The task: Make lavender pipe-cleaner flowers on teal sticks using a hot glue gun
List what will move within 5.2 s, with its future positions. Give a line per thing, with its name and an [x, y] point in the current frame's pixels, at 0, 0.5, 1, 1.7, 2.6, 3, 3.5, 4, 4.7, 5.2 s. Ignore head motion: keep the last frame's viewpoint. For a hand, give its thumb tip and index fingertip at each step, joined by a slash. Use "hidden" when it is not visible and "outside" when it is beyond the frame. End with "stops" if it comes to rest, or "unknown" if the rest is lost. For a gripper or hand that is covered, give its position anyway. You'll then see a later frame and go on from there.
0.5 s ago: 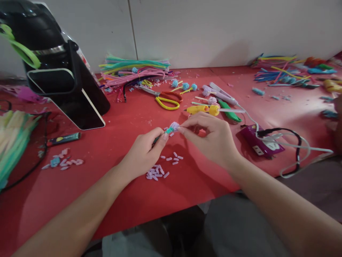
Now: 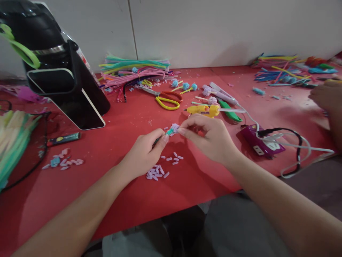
lavender pipe-cleaner flower on teal stick: [173, 129] [175, 131] [174, 131] [174, 131] [161, 123] [159, 120] [150, 122] [159, 128] [157, 124] [157, 124]
yellow hot glue gun: [205, 110] [205, 110] [205, 110] [205, 110] [204, 113] [201, 113] [193, 123] [198, 121] [188, 121] [185, 122]
left hand: [136, 131]/[127, 143] [136, 133]/[126, 144] [136, 133]/[126, 145] [135, 134]/[124, 145] [122, 124]/[115, 136] [119, 120]/[111, 133] [116, 129]/[109, 135] [119, 128]/[111, 137] [124, 124]/[118, 136] [124, 125]/[119, 136]
right hand: [145, 124]/[147, 128] [147, 126]/[146, 121] [144, 129]/[143, 126] [143, 127]/[144, 126] [169, 122]/[187, 126] [157, 116]/[159, 119] [150, 128]/[151, 128] [153, 126]/[152, 128] [156, 130]/[161, 136] [155, 132]/[162, 137]

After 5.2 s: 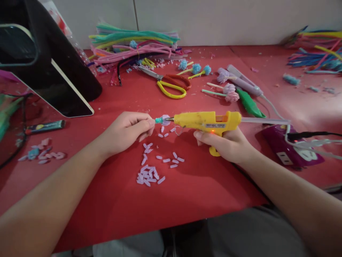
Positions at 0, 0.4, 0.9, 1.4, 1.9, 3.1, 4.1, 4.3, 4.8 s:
lavender pipe-cleaner flower on teal stick: [163, 120] [163, 120] [163, 119] [163, 117] [165, 113] [175, 115] [175, 118] [177, 123] [179, 128]
yellow hot glue gun: [211, 124] [211, 123] [213, 123] [219, 118] [223, 108] [232, 108] stops
short lavender pipe-cleaner piece: [173, 130] [173, 130] [173, 130] [173, 130] [173, 130] hidden [173, 138] [187, 126] [184, 128]
left hand: [120, 119]/[112, 133] [119, 118]/[112, 133] [118, 116]/[111, 132] [117, 114]/[110, 129] [119, 114]/[116, 128] [132, 116]/[126, 132] [128, 118]/[119, 135] [129, 119]/[118, 137] [132, 124]/[119, 141]
right hand: [160, 130]/[167, 138] [161, 130]/[170, 138] [161, 129]/[168, 137] [168, 120]/[166, 119] [186, 129]/[213, 131] [131, 130]/[142, 129] [141, 131]/[143, 139] [154, 120]/[153, 129] [149, 120]/[150, 128]

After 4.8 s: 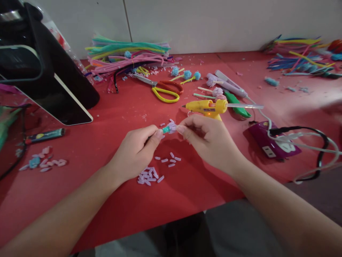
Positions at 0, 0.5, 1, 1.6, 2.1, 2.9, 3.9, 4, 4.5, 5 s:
left hand: [129, 127]/[118, 143] [129, 127]/[116, 143] [130, 128]/[118, 144] [134, 131]/[125, 142] [133, 132]/[125, 144] [134, 133]/[124, 146] [133, 135]/[129, 141] [133, 135]/[130, 142] [133, 134]/[128, 142] [129, 133]/[126, 137]
right hand: [143, 122]/[145, 130] [143, 124]/[149, 127] [141, 126]/[141, 124] [139, 126]/[140, 125] [137, 132]/[138, 126] [137, 131]/[139, 126] [136, 131]/[137, 128] [136, 131]/[137, 129] [143, 127]/[143, 124] [140, 130]/[140, 122]

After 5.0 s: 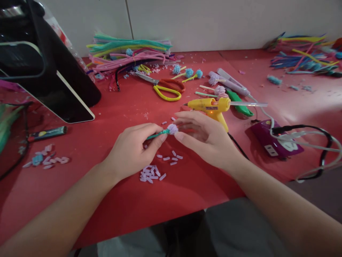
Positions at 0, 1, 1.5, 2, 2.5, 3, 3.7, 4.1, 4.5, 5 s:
lavender pipe-cleaner flower on teal stick: [170, 130] [170, 129] [166, 134] [170, 124] [178, 129] [175, 123] [182, 113] [192, 101] [168, 99] [176, 105]
left hand: [131, 131]/[127, 135] [131, 129]/[132, 130] [130, 132]/[132, 134] [125, 124]/[128, 137] [134, 129]/[132, 142] [130, 124]/[131, 138] [122, 114]/[124, 132] [116, 106]/[117, 125] [108, 106]/[103, 122] [115, 112]/[109, 124]
right hand: [142, 128]/[142, 119] [144, 127]/[145, 120] [150, 123]/[154, 135] [148, 128]/[155, 139] [152, 127]/[149, 120] [160, 114]/[169, 137] [164, 105]/[166, 130] [146, 115]/[145, 121] [125, 108]/[121, 100] [123, 103]/[124, 105]

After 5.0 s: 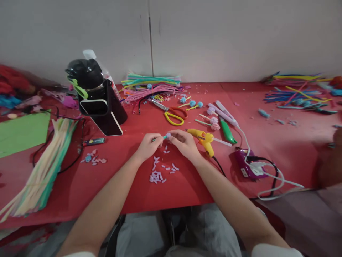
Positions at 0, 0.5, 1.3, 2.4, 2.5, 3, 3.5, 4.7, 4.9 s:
lavender pipe-cleaner flower on teal stick: [167, 136] [162, 135] [163, 135] [163, 135] [162, 134] [163, 136] [164, 137] [165, 134] [162, 131]
left hand: [128, 135]/[123, 142] [130, 134]/[125, 143] [132, 134]/[127, 143] [134, 133]/[130, 142] [134, 132]/[130, 142] [134, 131]/[130, 141] [134, 133]/[129, 142] [128, 128]/[125, 137] [126, 126]/[124, 135]
right hand: [134, 131]/[134, 130] [134, 131]/[135, 131] [136, 131]/[137, 131] [137, 131]/[141, 130] [138, 130]/[141, 129] [137, 132]/[138, 130] [138, 131]/[139, 131] [174, 149]/[180, 143] [161, 140]/[165, 139]

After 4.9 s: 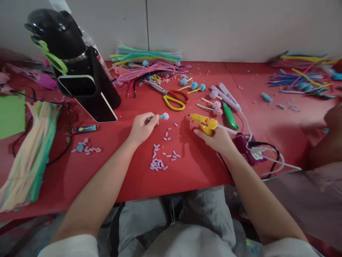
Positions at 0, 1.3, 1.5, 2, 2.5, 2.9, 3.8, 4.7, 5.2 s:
yellow hot glue gun: [205, 123] [178, 119] [178, 119] [179, 119] [188, 116] [206, 112] [202, 112] stops
short lavender pipe-cleaner piece: [176, 124] [176, 124] [176, 124] [176, 124] [176, 124] [176, 124] hidden [169, 122] [168, 118]
right hand: [162, 126]/[166, 124] [143, 121]/[140, 119] [143, 122]/[139, 120] [144, 121]/[140, 121] [153, 116]/[152, 117] [164, 116]/[174, 116] [140, 115]/[139, 114] [140, 116]/[144, 117] [140, 114]/[141, 115]

